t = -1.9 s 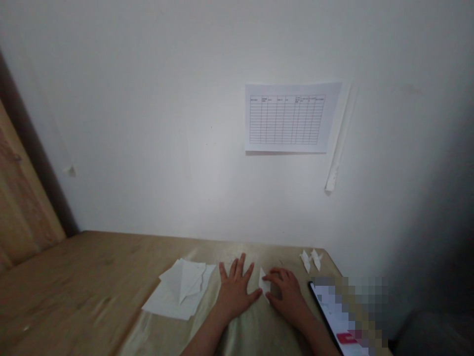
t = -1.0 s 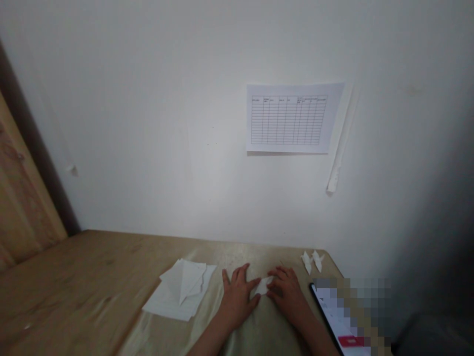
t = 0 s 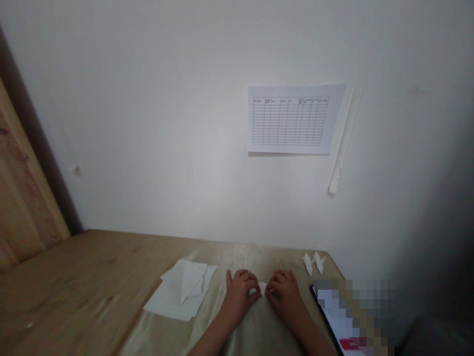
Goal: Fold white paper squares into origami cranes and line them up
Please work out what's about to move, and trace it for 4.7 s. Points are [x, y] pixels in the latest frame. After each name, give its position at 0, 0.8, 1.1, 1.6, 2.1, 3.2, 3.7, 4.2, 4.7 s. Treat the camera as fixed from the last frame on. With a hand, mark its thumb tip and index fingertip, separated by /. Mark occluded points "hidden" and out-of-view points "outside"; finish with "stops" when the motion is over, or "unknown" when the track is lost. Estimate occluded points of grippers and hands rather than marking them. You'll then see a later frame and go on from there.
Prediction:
left hand: [260, 295]/[261, 293] [256, 291]/[257, 292] [256, 292]/[258, 291] [257, 291]/[259, 288] [258, 291]/[259, 287] [254, 293]/[259, 285] [260, 291]/[259, 284] [254, 293]/[259, 285] [252, 292]/[257, 282]

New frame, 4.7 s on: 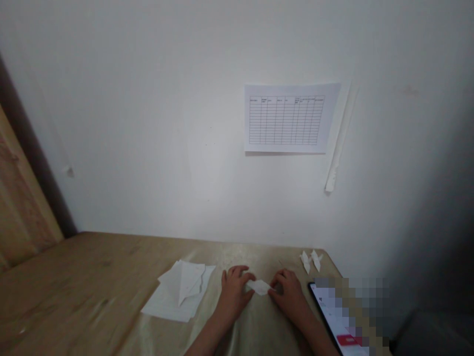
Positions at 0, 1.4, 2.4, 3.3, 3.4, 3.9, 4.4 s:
left hand: [251, 291]/[255, 281] [255, 297]/[258, 287] [256, 294]/[260, 287] [258, 291]/[259, 290] [257, 290]/[258, 290] [256, 289]/[258, 283] [256, 289]/[259, 287]
right hand: [273, 291]/[271, 288] [271, 290]/[260, 289] [267, 293]/[261, 288] [267, 291]/[263, 293] [267, 290]/[263, 292] [267, 288]/[266, 291] [267, 287]/[266, 290]

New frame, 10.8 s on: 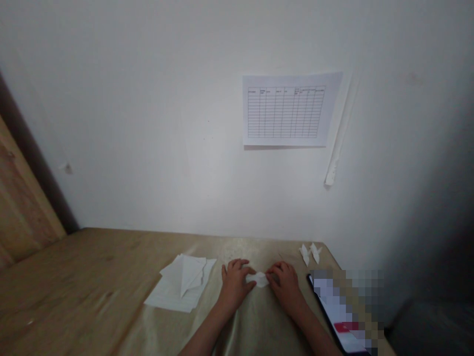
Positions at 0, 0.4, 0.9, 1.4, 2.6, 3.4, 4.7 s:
left hand: [253, 283]/[256, 274] [255, 284]/[258, 274] [256, 276]/[257, 273] [257, 284]/[260, 282] [260, 288]/[260, 287] [259, 285]/[261, 282] [261, 285]/[262, 281]
right hand: [269, 276]/[267, 275] [268, 277]/[266, 274] [269, 275]/[267, 276] [271, 284]/[266, 284] [270, 286]/[267, 288] [269, 283]/[269, 284] [267, 284]/[266, 279]

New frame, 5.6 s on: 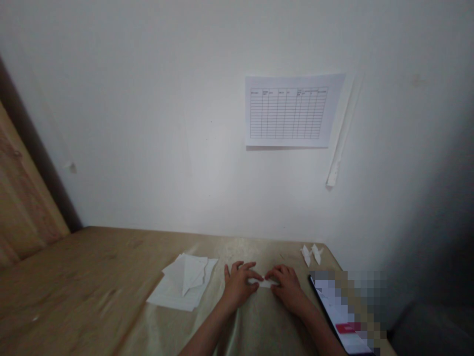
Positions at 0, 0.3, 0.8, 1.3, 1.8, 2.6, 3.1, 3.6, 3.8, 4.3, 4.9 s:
left hand: [256, 287]/[263, 281] [258, 288]/[263, 281] [261, 286]/[262, 282] [257, 287]/[261, 281] [256, 289]/[262, 282] [258, 281]/[259, 277] [264, 294]/[262, 280] [259, 285]/[263, 277] [259, 285]/[263, 279] [262, 285]/[263, 279] [261, 281]/[262, 281]
right hand: [277, 289]/[266, 279] [275, 281]/[265, 278] [269, 285]/[266, 278] [277, 288]/[265, 278] [276, 288]/[266, 276] [271, 287]/[269, 274] [271, 283]/[264, 276] [271, 282]/[265, 280] [272, 283]/[265, 280] [269, 284]/[264, 283] [268, 281]/[264, 282]

